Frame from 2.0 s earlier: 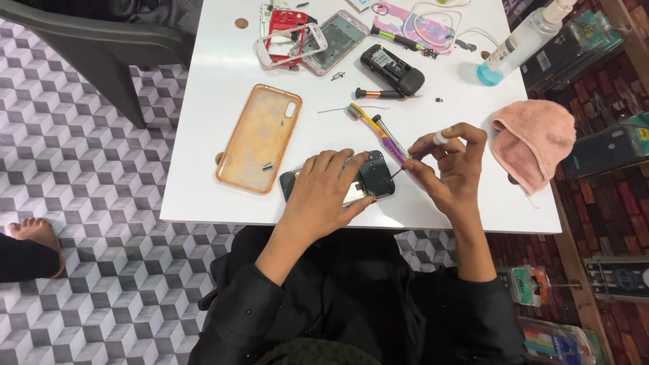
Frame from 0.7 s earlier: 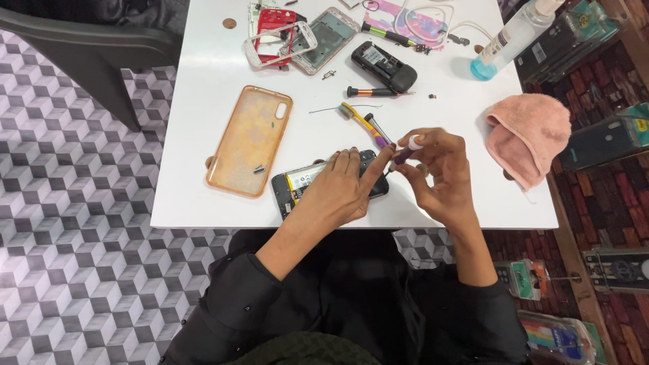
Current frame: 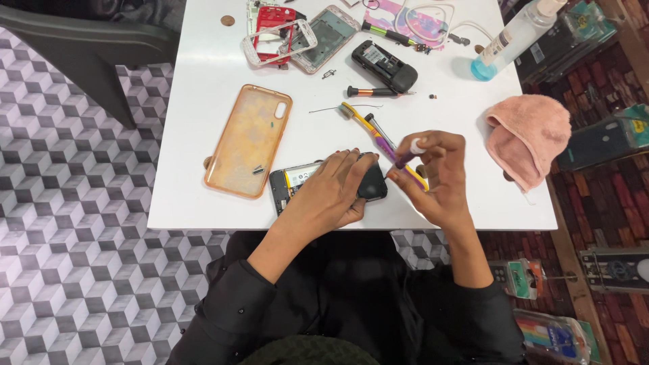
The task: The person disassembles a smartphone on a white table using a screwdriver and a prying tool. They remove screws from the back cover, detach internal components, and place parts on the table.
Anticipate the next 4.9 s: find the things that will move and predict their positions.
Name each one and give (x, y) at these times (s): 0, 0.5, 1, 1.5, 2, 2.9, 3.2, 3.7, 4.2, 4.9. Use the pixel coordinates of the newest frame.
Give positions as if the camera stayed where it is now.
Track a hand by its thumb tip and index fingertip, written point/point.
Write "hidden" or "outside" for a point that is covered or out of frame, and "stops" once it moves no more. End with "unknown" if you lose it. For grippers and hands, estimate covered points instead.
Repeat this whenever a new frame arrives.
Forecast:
purple screwdriver with white cap: (405, 158) (409, 156) (408, 158) (407, 155) (406, 160) (403, 161) (410, 171) (409, 164) (407, 167) (405, 171)
left hand: (359, 198)/(369, 152) (358, 199)/(365, 154) (356, 197)/(364, 158) (358, 198)/(363, 161) (358, 201)/(360, 160) (348, 194)/(358, 164) (366, 208)/(362, 168) (367, 208)/(360, 174) stops
right hand: (391, 172)/(420, 144) (390, 165)/(430, 139) (391, 164)/(429, 138) (399, 163)/(427, 137) (409, 167)/(428, 143) (395, 173)/(422, 140) (393, 181)/(430, 156) (404, 173)/(428, 143) (407, 178)/(429, 150) (394, 184)/(427, 157)

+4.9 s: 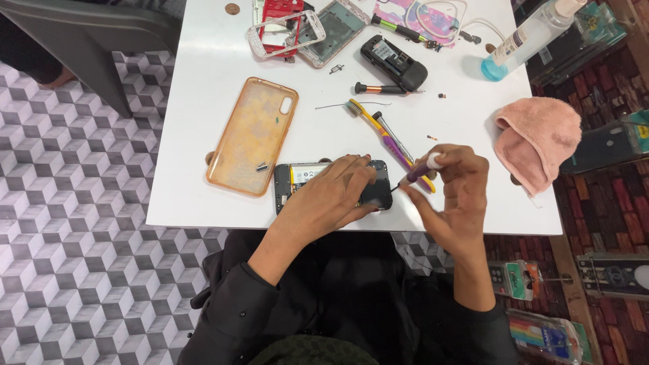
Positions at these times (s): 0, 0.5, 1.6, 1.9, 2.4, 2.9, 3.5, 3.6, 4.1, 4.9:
purple screwdriver with white cap: (417, 173) (434, 186) (415, 257) (412, 257) (399, 247) (398, 246) (442, 241) (440, 231) (425, 172) (397, 154)
left hand: (376, 209)/(368, 174) (373, 212)/(374, 172) (370, 211)/(372, 180) (370, 210)/(371, 181) (379, 213)/(369, 185) (379, 211)/(367, 180) (380, 212)/(365, 182) (380, 212)/(368, 178) (381, 213)/(369, 161) (380, 215)/(361, 154)
right hand: (405, 186)/(441, 160) (430, 194)/(476, 173) (409, 257)/(419, 259) (405, 257)/(415, 252) (390, 244)/(399, 223) (388, 238)/(397, 221) (430, 240)/(438, 225) (428, 231)/(436, 213) (417, 174)/(428, 153) (388, 161)/(420, 139)

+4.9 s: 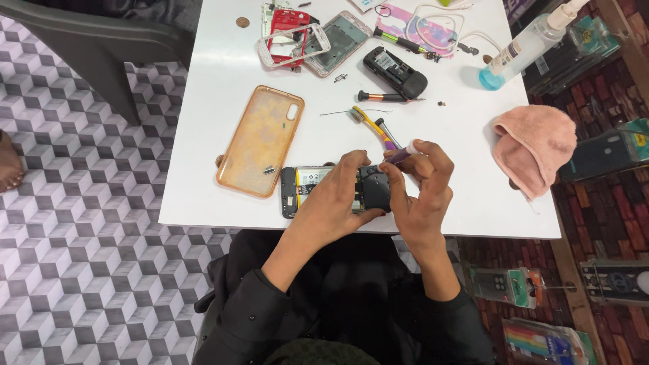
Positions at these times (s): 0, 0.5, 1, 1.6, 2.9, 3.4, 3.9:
purple screwdriver with white cap: (398, 156) (395, 158) (390, 162) (391, 152) (386, 149) (394, 152) (392, 151)
right hand: (389, 163)/(419, 141) (386, 164)/(414, 143) (377, 170)/(409, 151) (375, 161)/(406, 137) (386, 152)/(402, 131) (380, 160)/(414, 134) (383, 155)/(409, 137)

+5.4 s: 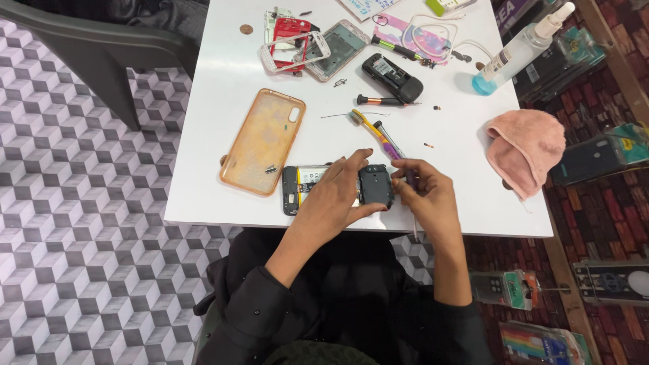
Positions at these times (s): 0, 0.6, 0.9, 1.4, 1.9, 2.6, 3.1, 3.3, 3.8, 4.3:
purple screwdriver with white cap: (410, 189) (409, 184) (406, 180) (408, 180) (407, 177) (406, 171) (336, 132) (318, 123) (314, 124) (305, 123)
black phone motherboard cover plate: (375, 187) (374, 189) (374, 187) (375, 187) (378, 185) (375, 177) (305, 143) (283, 131) (279, 129) (265, 116)
left hand: (384, 210)/(364, 151) (383, 215)/(364, 150) (383, 214)/(363, 150) (380, 213)/(359, 149) (379, 214)/(358, 149) (369, 191)/(350, 141) (257, 131)/(253, 116) (234, 131)/(233, 119) (247, 138)/(244, 123) (236, 129)/(237, 120)
right hand: (394, 180)/(391, 162) (387, 182)/(390, 160) (384, 181)/(388, 156) (386, 181)/(390, 153) (387, 176)/(389, 153) (384, 170)/(384, 148) (316, 130)/(310, 111) (298, 122)/(293, 103) (293, 121)/(290, 102) (284, 120)/(284, 99)

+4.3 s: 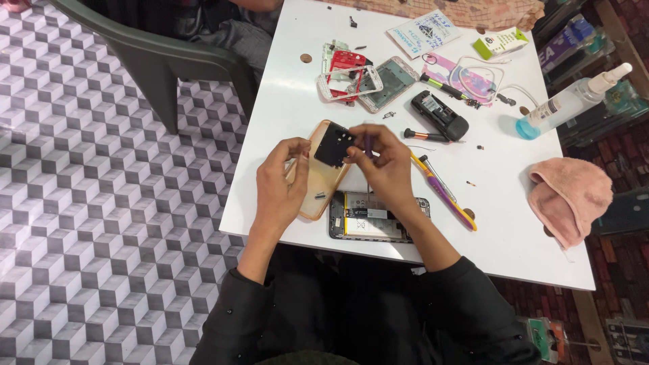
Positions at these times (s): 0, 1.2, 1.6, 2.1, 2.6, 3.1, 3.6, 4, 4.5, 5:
opened black smartphone: (379, 217) (379, 217) (379, 217) (379, 217) (379, 217) (371, 224) (373, 225) (373, 221) (365, 226) (369, 226)
purple screwdriver with white cap: (368, 155) (346, 161) (351, 156) (404, 158) (448, 161) (486, 162) (481, 161) stops
black phone motherboard cover plate: (334, 145) (332, 151) (339, 148) (457, 148) (471, 176) (477, 176) stops
left hand: (304, 154)/(305, 146) (292, 164)/(307, 157) (301, 165)/(312, 154) (295, 158)/(302, 143) (315, 171)/(325, 162) (434, 270)/(435, 241) (424, 253)/(433, 220) (428, 252)/(445, 201) (416, 257)/(429, 214) (425, 254)/(445, 206)
right hand: (348, 150)/(351, 130) (340, 166)/(338, 162) (345, 161)/(342, 155) (466, 144)/(473, 125) (477, 154)/(480, 147) (472, 158)/(473, 151) (468, 159)/(469, 153) (468, 158)/(468, 150) (465, 156)/(466, 148) (465, 153)/(466, 147)

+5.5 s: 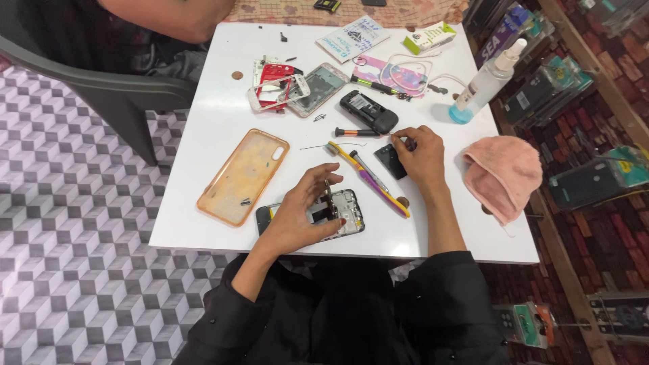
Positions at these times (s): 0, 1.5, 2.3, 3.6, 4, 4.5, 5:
left hand: (343, 224)/(337, 164) (339, 223)/(334, 219) (340, 221)/(334, 216) (362, 237)/(353, 195) (360, 235)/(353, 191) (361, 238)/(349, 192) (354, 225)/(361, 223)

